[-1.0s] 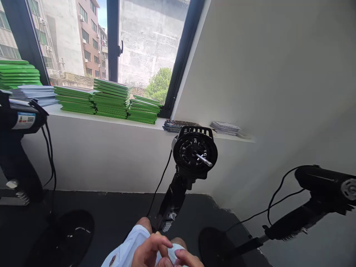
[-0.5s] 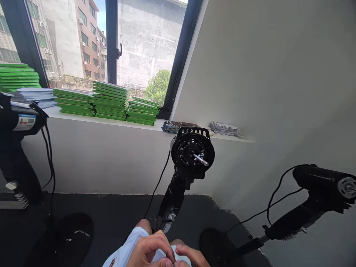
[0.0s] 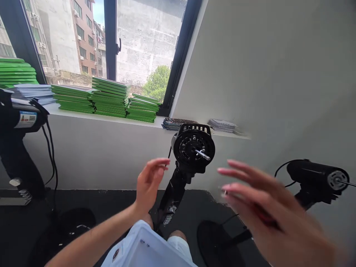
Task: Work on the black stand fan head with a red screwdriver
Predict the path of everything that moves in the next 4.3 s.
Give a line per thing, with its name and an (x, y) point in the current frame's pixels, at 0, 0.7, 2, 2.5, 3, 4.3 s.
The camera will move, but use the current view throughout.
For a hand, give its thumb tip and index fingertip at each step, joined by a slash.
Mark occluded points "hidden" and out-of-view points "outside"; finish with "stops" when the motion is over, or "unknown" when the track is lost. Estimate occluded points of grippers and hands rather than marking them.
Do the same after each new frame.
red-handled screwdriver: (257, 210) hidden hidden hidden (200, 136) hidden
left hand: (161, 167)/(165, 160) (181, 155)/(183, 136) (186, 151)/(181, 138) (187, 148)/(187, 143) (186, 147)/(186, 145) (191, 155)/(193, 157)
right hand: (227, 191)/(220, 191) (186, 140)/(184, 145) (187, 139)/(186, 146) (189, 140)/(190, 139) (184, 142)/(190, 133) (198, 158)/(192, 160)

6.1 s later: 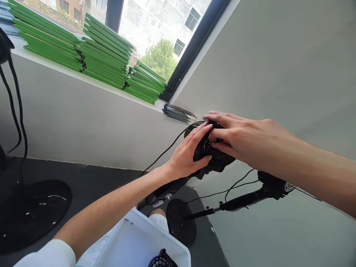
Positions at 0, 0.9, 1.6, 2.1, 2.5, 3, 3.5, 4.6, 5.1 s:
red-handled screwdriver: hidden hidden hidden hidden (312, 176) (291, 164) (286, 159) hidden (277, 170)
left hand: (212, 156)/(213, 123) (213, 147)/(203, 121) (214, 141)/(214, 139) (215, 144)/(212, 146) (215, 144)/(212, 146) (213, 143)/(211, 145) (212, 144)/(214, 139) unknown
right hand: (215, 137)/(214, 140) (222, 128)/(211, 123) (214, 128)/(218, 114) unknown

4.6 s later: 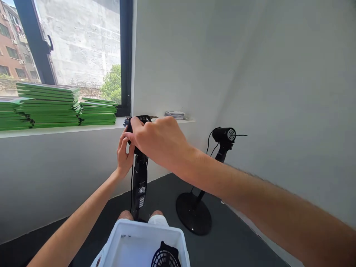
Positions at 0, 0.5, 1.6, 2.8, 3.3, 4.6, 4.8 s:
red-handled screwdriver: hidden (133, 130) (130, 132) (138, 119) (135, 125) (136, 130) (137, 125)
right hand: (132, 133)/(138, 128) (134, 132)/(140, 124) (128, 134)/(127, 118) (131, 122)/(143, 118) (128, 127)/(140, 121) (134, 131)/(136, 121) (135, 124)/(144, 118)

